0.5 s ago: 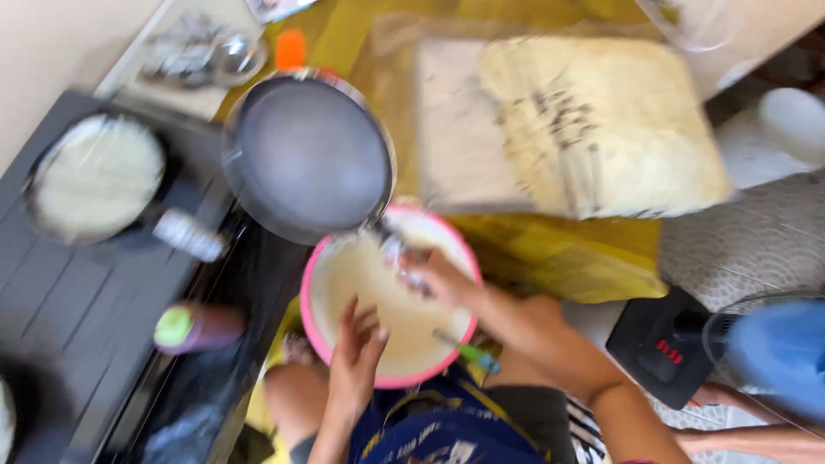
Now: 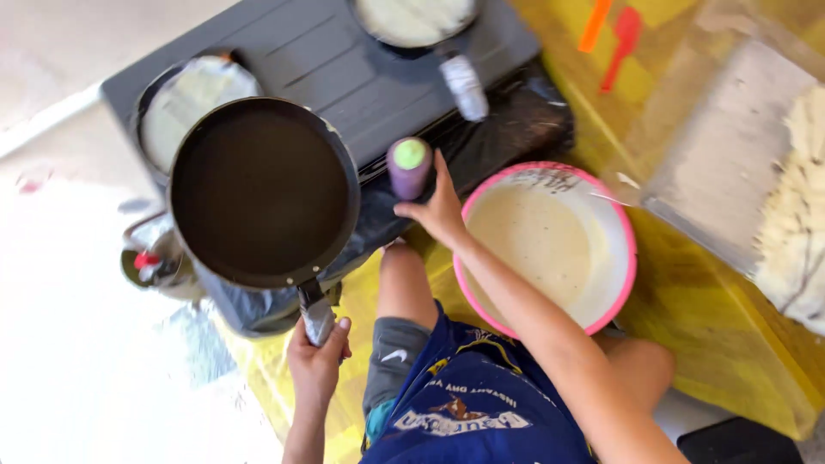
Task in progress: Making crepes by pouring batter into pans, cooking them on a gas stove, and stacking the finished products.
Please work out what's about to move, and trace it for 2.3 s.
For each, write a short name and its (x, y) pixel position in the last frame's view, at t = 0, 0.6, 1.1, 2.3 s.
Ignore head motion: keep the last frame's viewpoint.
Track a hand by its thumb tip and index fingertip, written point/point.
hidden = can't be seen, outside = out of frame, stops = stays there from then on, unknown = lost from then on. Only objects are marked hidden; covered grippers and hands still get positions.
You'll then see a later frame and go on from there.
empty dark frying pan: (263, 193) (503, 256) (537, 265) (497, 236)
purple squeeze bottle with green cap: (410, 169) (544, 279) (615, 354) (419, 156)
ladle with green and blue handle: (583, 349) (583, 349) (583, 349) (569, 320)
left hand: (346, 320)/(337, 323) (462, 337)/(450, 348) (483, 339)/(472, 351) (450, 313)/(429, 341)
right hand: (397, 210)/(440, 152) (550, 312)/(563, 274) (605, 373)/(619, 335) (580, 332)/(580, 341)

